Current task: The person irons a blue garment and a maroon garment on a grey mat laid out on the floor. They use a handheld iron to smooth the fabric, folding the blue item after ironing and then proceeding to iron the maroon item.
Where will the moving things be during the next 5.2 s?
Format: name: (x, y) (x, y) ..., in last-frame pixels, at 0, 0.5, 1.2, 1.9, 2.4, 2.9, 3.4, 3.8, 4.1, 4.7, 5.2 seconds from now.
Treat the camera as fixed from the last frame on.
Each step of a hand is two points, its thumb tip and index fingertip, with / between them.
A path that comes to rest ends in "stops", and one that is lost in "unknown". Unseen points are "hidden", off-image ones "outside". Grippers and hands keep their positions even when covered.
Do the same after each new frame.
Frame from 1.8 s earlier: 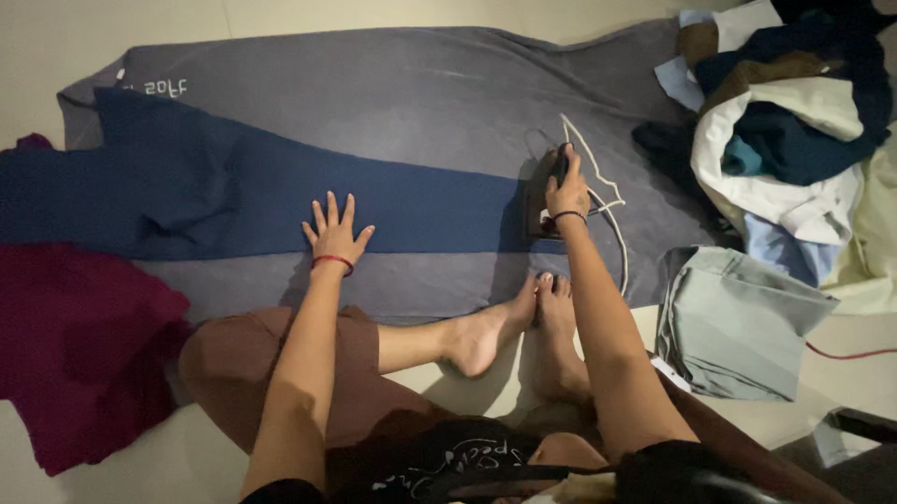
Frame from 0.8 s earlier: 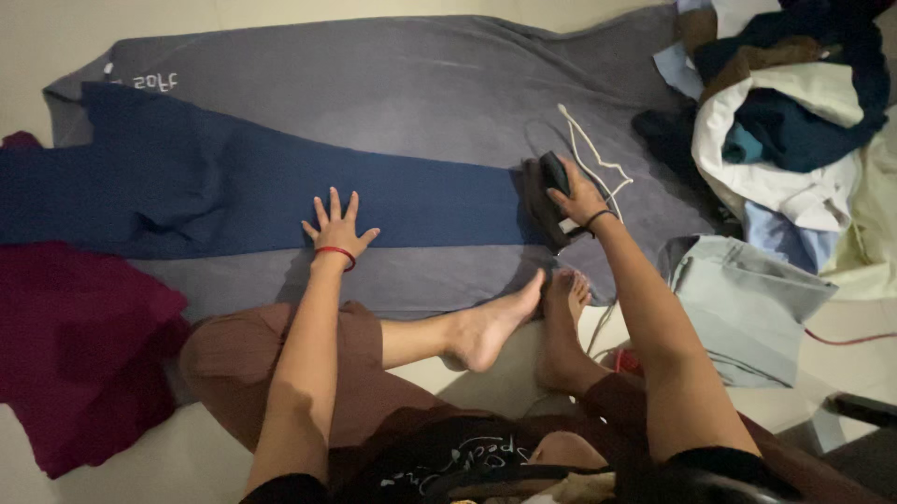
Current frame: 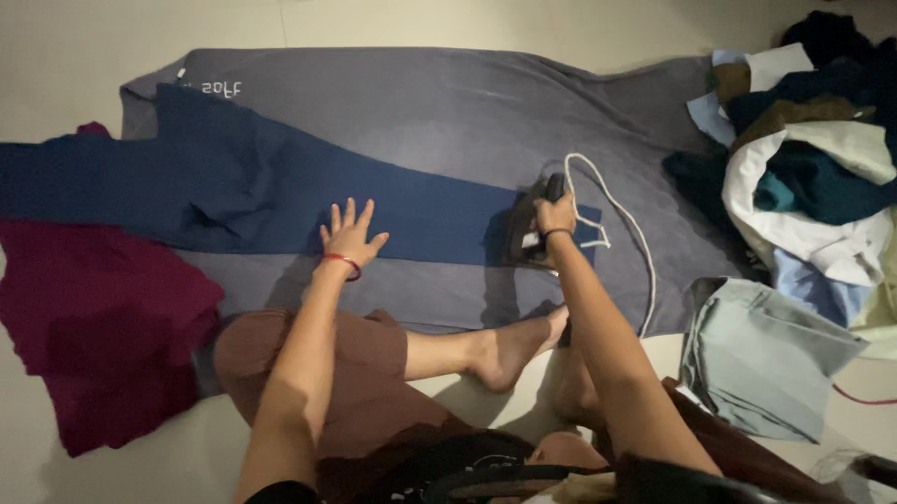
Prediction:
black clothes iron: (538, 224) (510, 222) (447, 210) (400, 201) (376, 219) (377, 178) (525, 207) (577, 160) (540, 80) (547, 121) (544, 115)
left hand: (386, 237)/(369, 202) (369, 217)/(356, 182) (340, 193)/(329, 169) (326, 184)/(317, 166) (319, 182)/(308, 164) (305, 188)/(297, 176) (375, 218)/(348, 187) (388, 226)/(360, 190) (388, 223)/(359, 188) (306, 174)/(293, 168) (194, 199)/(215, 202)
right hand: (537, 202)/(556, 197) (506, 202)/(526, 194) (440, 188)/(460, 179) (392, 184)/(411, 167) (370, 209)/(390, 188) (368, 169)/(384, 155) (518, 193)/(539, 172) (571, 147)/(596, 135) (543, 91)/(563, 72) (547, 124)/(572, 102) (510, 181)/(525, 171)

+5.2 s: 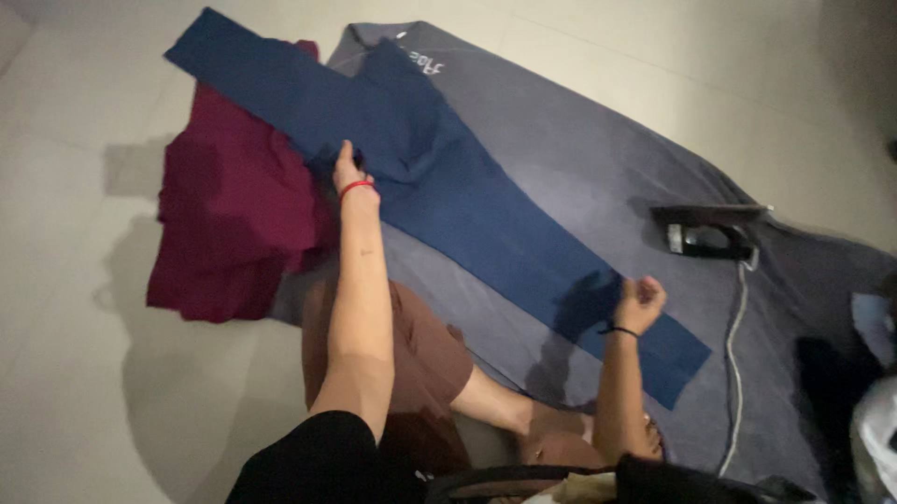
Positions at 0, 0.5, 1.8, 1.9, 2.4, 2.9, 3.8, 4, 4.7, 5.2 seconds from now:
blue trousers: (442, 189) (463, 199) (476, 201) (481, 207) (467, 204) (469, 206) (484, 206) (487, 214) (487, 218) (475, 218)
left hand: (348, 140)/(360, 150) (504, 284)/(496, 270) (504, 213)/(504, 197) (580, 322)/(604, 310) (541, 265)/(547, 241) (506, 266)/(494, 229) (525, 291)/(540, 284) (522, 300)/(534, 292) (349, 162)/(328, 170) (327, 159)/(308, 161)
right hand: (631, 270)/(650, 269) (597, 282)/(601, 281) (643, 305)/(629, 298) (662, 321)/(626, 305) (643, 325)/(655, 332) (679, 354)/(696, 366) (683, 344)/(690, 358) (686, 345)/(695, 362) (646, 343)/(671, 328) (643, 340)/(670, 325)

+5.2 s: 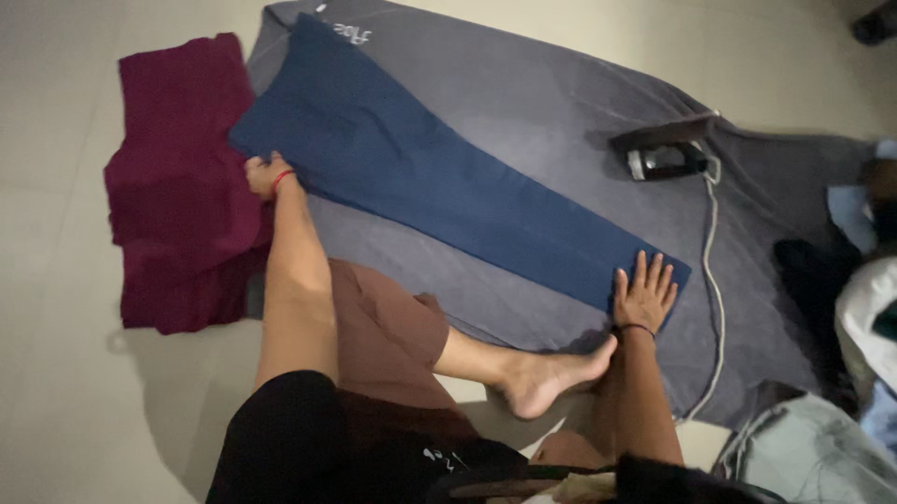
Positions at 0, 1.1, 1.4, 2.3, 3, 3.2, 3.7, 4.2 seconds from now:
black clothes iron: (664, 150) (664, 150) (664, 150) (683, 139) (633, 256) (632, 261) (618, 267) (593, 256)
left hand: (273, 150)/(254, 156) (463, 177)/(456, 140) (468, 172)/(454, 134) (494, 226)/(487, 184) (495, 225)/(487, 183) (495, 225)/(487, 183) (494, 206)/(484, 174) (483, 188)/(476, 165)
right hand: (619, 272)/(644, 252) (641, 272)/(671, 256) (657, 271)/(681, 261) (673, 153)/(701, 146) (591, 262)/(608, 244) (593, 270)/(615, 257) (585, 283)/(604, 266) (553, 269)/(569, 249)

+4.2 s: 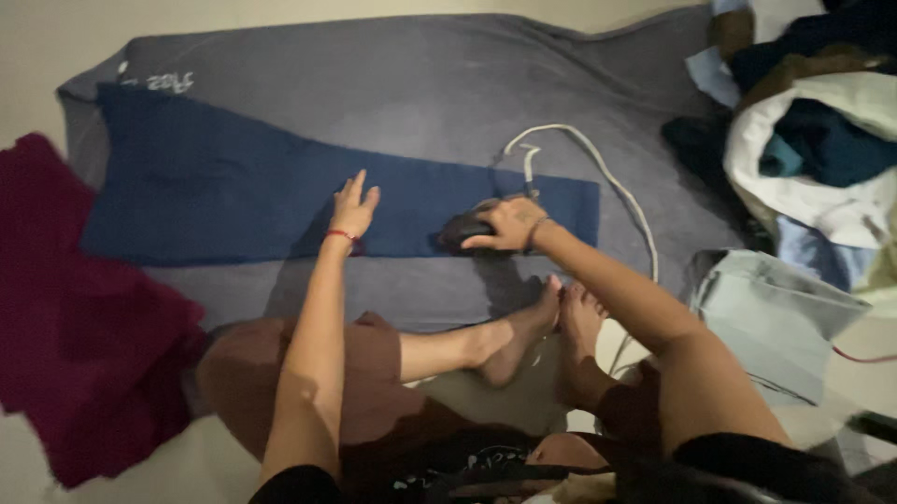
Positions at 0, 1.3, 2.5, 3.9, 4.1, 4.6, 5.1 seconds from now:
black clothes iron: (488, 228) (562, 209) (559, 215) (484, 206) (471, 229) (460, 199) (429, 202)
left hand: (377, 189)/(362, 169) (386, 221)/(368, 185) (327, 203)/(325, 190) (317, 174)/(329, 168) (312, 170)/(324, 168) (306, 171)/(316, 170) (294, 169)/(305, 162)
right hand: (464, 248)/(477, 219) (549, 164)/(578, 178) (549, 170)/(555, 196) (501, 151)/(497, 178) (489, 181)/(486, 205) (468, 145)/(469, 173) (435, 150)/(440, 177)

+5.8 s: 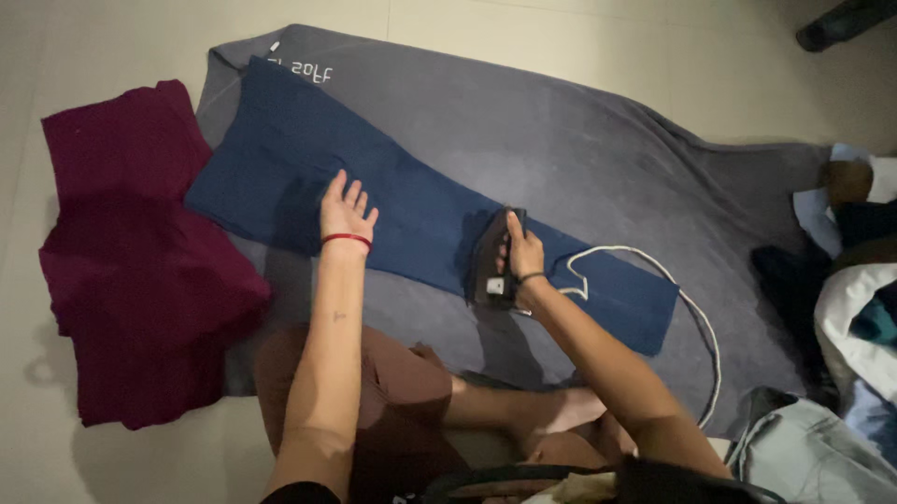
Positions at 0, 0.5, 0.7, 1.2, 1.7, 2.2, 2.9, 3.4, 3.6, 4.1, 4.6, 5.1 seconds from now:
black clothes iron: (500, 259) (486, 236) (484, 261) (447, 213) (461, 234) (453, 261) (406, 257) (470, 245) (452, 245) (399, 200) (454, 216) (399, 190)
blue trousers: (397, 210) (397, 210) (397, 210) (397, 210) (395, 208) (404, 213) (382, 222) stops
left hand: (339, 176)/(342, 172) (321, 169)/(328, 163) (296, 170)/(302, 169) (299, 166)/(304, 167) (187, 186)/(211, 176) (229, 197)/(241, 200) (280, 174)/(290, 170) (271, 169)/(293, 176) (270, 170)/(282, 176) (265, 171)/(284, 173) (281, 164)/(301, 158) (298, 177)/(312, 176)
right hand: (511, 213)/(507, 239) (492, 186)/(492, 211) (485, 223)/(487, 246) (437, 168)/(442, 193) (449, 194)/(461, 218) (419, 245)/(448, 246) (368, 265)/(409, 250) (433, 220)/(468, 229) (418, 223)/(449, 224) (355, 165)/(397, 175) (419, 183)/(456, 201) (361, 152)/(402, 176)

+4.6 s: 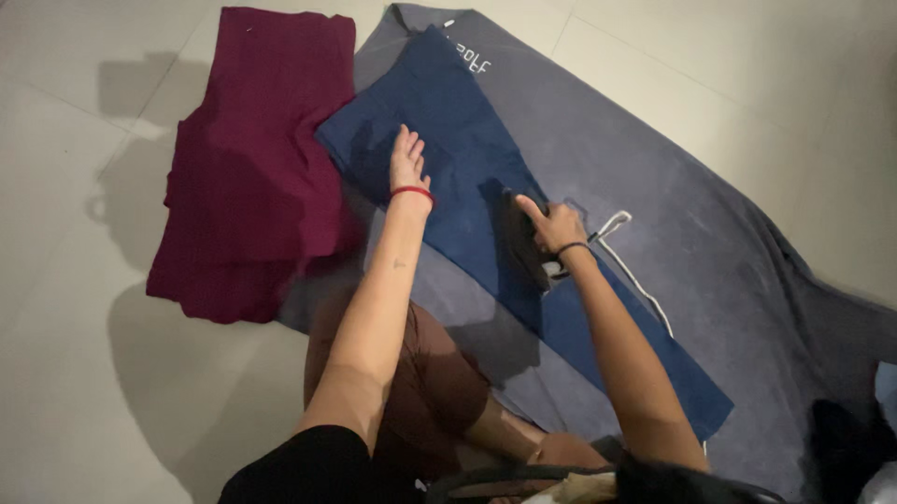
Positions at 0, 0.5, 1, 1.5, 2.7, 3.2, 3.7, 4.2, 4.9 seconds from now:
black clothes iron: (534, 241) (495, 196) (488, 149) (483, 146) (523, 237) (486, 211) (453, 177) (498, 248) (430, 208)
blue trousers: (499, 221) (499, 221) (499, 221) (499, 221) (499, 221) (484, 210) (480, 216) (483, 216) (484, 203)
left hand: (401, 130)/(414, 132) (408, 148)/(414, 152) (410, 149)/(412, 162) (408, 149)/(409, 161) (366, 139)/(373, 158) (339, 138)/(347, 144) (346, 147)/(359, 161) (348, 146)/(354, 162) (326, 146)/(340, 164)
right hand: (517, 197)/(540, 228) (479, 148)/(501, 185) (467, 97)/(492, 136) (463, 94)/(496, 123) (500, 201)/(526, 221) (464, 175)/(489, 201) (425, 135)/(456, 168) (472, 218)/(502, 235) (393, 183)/(426, 196)

